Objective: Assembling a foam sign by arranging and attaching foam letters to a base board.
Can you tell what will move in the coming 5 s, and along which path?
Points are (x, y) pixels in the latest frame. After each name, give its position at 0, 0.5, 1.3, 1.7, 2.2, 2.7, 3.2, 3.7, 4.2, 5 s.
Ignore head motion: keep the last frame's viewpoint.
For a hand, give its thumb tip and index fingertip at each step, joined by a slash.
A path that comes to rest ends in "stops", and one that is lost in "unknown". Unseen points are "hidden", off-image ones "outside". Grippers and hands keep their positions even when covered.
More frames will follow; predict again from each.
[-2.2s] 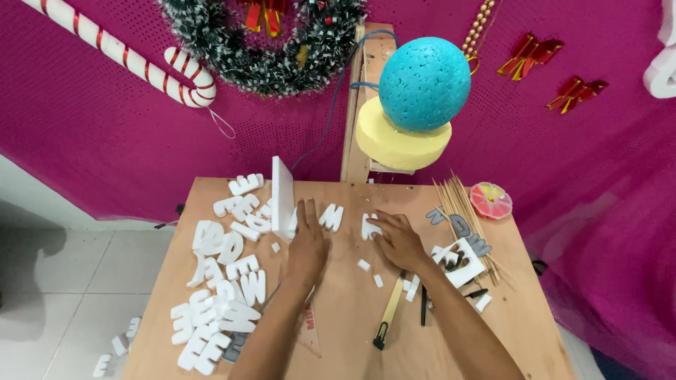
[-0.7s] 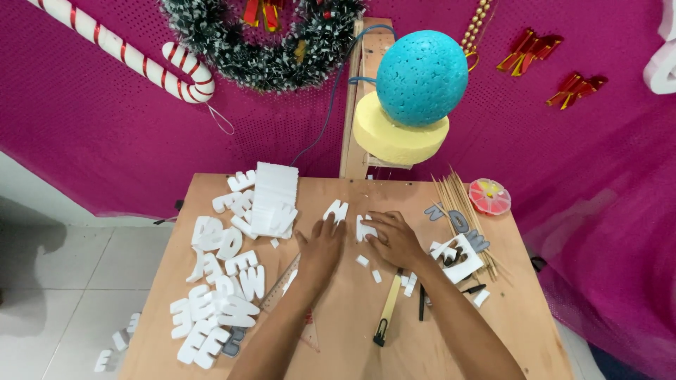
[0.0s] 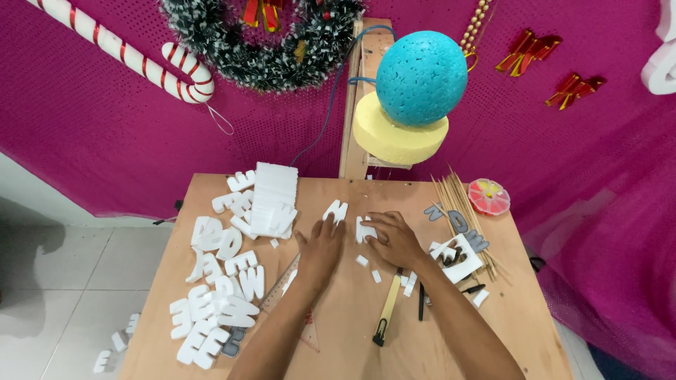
white foam letter M: (365, 229) (365, 230) (365, 232) (366, 234) (366, 234) (366, 235) (366, 236) (366, 237) (367, 240) (382, 248)
right hand: (368, 239)/(360, 224) (368, 240)/(361, 226) (368, 243)/(361, 228) (369, 243)/(362, 228) (369, 245)/(362, 229) (369, 246)/(362, 231) (369, 247)/(362, 231) (369, 248)/(364, 233) (369, 250)/(364, 236) (385, 262)/(381, 240)

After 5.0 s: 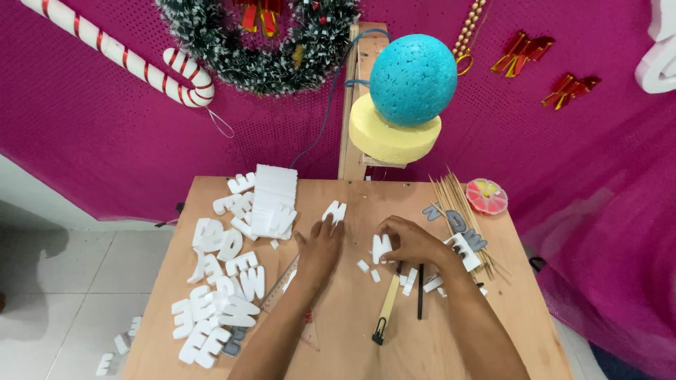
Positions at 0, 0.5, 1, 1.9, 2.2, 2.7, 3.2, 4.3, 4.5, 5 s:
white foam letter M: (381, 248) (412, 250) (392, 276) (404, 218) (415, 223) (377, 266) (299, 251) (249, 259) (236, 267) (236, 267)
left hand: (331, 245)/(342, 224) (310, 258)/(318, 230) (380, 286)/(380, 282) (453, 319)/(456, 291) (427, 307)/(437, 299) (370, 277)/(366, 250) (303, 250)/(297, 240) (262, 264)/(263, 242) (286, 285)/(294, 272) (366, 296)/(368, 289)
right hand: (384, 261)/(380, 239) (419, 259)/(416, 237) (393, 285)/(389, 275) (402, 218)/(413, 207) (416, 224)/(425, 212) (384, 278)/(395, 259) (371, 298)/(379, 292) (381, 296)/(394, 289) (373, 304)/(383, 298) (376, 306)/(364, 288)

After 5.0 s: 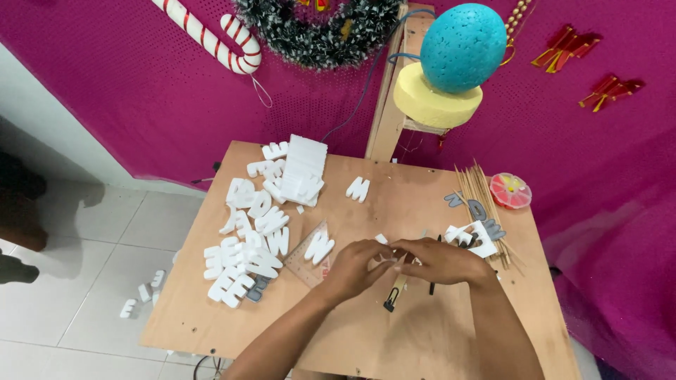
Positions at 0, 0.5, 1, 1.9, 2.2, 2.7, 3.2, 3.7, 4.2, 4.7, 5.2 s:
white foam letter M: (358, 189) (358, 189) (358, 189) (358, 189) (358, 189) (358, 189) (358, 189) (358, 189) (302, 196) (262, 202) hidden
white foam letter M: (319, 247) (300, 233) (282, 219) hidden hidden hidden hidden hidden hidden hidden hidden
small white foam scrap: (381, 239) (381, 239) (381, 239) (381, 239) (381, 239) (384, 241) (382, 248) (384, 256) (384, 257) (381, 264) (452, 266)
left hand: (389, 263)/(392, 256) (349, 247)/(342, 226) (296, 242)/(300, 222) (299, 213)/(297, 214) (382, 268)/(392, 259) (350, 244)/(355, 233) (348, 225)/(352, 211) (358, 203)/(358, 188) (304, 215)/(306, 195) (275, 232)/(262, 207) (323, 205)/(317, 183)
right hand: (401, 269)/(389, 255) (449, 256)/(444, 251) (443, 259)/(436, 244) (438, 258)/(432, 243) (446, 257)/(441, 242) (385, 253)/(382, 232) (389, 257)/(386, 247) (398, 261)/(382, 251) (399, 266)/(386, 256) (390, 263)/(383, 255) (465, 263)/(448, 256)

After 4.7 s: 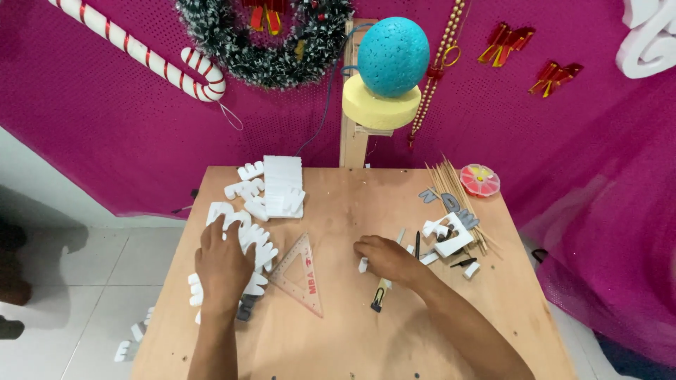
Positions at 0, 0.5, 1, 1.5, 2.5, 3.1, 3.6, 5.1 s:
white rectangular foam board: (283, 186) (283, 186) (283, 186) (283, 186) (293, 216) (324, 238) (336, 237) (344, 269)
small white foam scrap: (362, 267) (427, 259) hidden hidden hidden hidden hidden hidden
left hand: (252, 249)/(236, 227) (300, 218)/(291, 197) (294, 205)/(283, 188) (272, 224)/(261, 198) (288, 235)/(298, 218) (324, 254)/(336, 249) (331, 255)/(342, 249) (339, 255)/(348, 226)
right hand: (370, 265)/(363, 258) (439, 255)/(422, 250) (430, 251)/(423, 241) (456, 249)/(443, 247) (416, 255)/(404, 250) (345, 257)/(347, 242) (371, 244)/(366, 240) (385, 265)/(378, 241)

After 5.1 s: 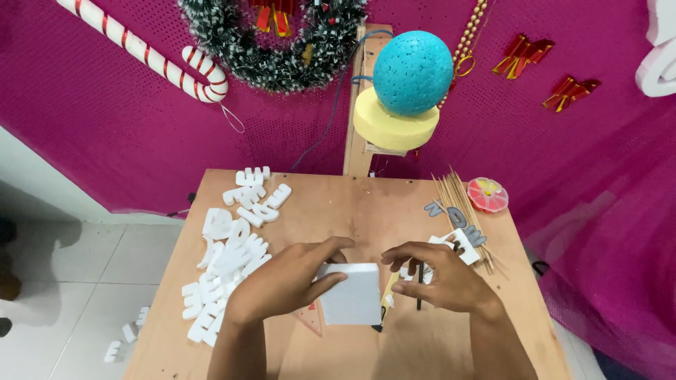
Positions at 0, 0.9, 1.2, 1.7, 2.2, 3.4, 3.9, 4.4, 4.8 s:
white rectangular foam board: (350, 292) (356, 293) (370, 305) (373, 274) (363, 274) (343, 282) (349, 271) stops
left hand: (345, 277)/(356, 246) (359, 287)/(365, 256) (347, 272)/(359, 246) (321, 267)/(336, 225) (301, 269)/(326, 266) (321, 310)/(326, 262) (327, 304)/(326, 260) (330, 296)/(329, 254) (330, 297)/(329, 254)
right hand: (392, 287)/(385, 260) (410, 249)/(408, 256) (440, 278)/(425, 260) (415, 289)/(411, 271) (412, 325)/(387, 254) (378, 290)/(374, 257) (473, 250)/(463, 235) (492, 242)/(487, 229) (499, 241)/(498, 227)

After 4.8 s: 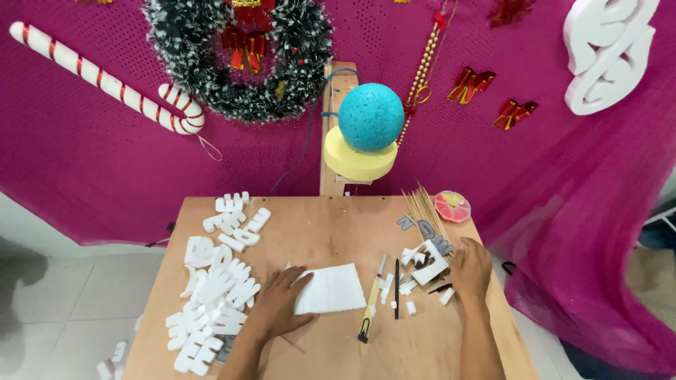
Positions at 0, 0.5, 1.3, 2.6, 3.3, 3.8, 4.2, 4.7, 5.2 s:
white rectangular foam board: (330, 289) (330, 289) (330, 289) (350, 293) (346, 303) (344, 304) (343, 292) (336, 287) (343, 295)
gray letter M template: (444, 246) (441, 246) hidden (450, 250) (414, 254) (376, 273) (417, 279) (409, 287) hidden
left hand: (314, 316)/(310, 275) (313, 317)/(312, 274) (313, 316)/(306, 266) (333, 323)/(324, 270) (290, 293)/(299, 274) (310, 323)/(315, 295) (299, 292)/(315, 292) (298, 285)/(308, 298) (303, 291)/(310, 307)
right hand: (463, 251)/(462, 238) (447, 251)/(449, 239) (418, 239)/(419, 226) (443, 250)/(448, 244) (425, 253)/(431, 246) (388, 269)/(390, 259) (422, 273)/(421, 261) (409, 269)/(408, 271) (387, 278)/(382, 273)

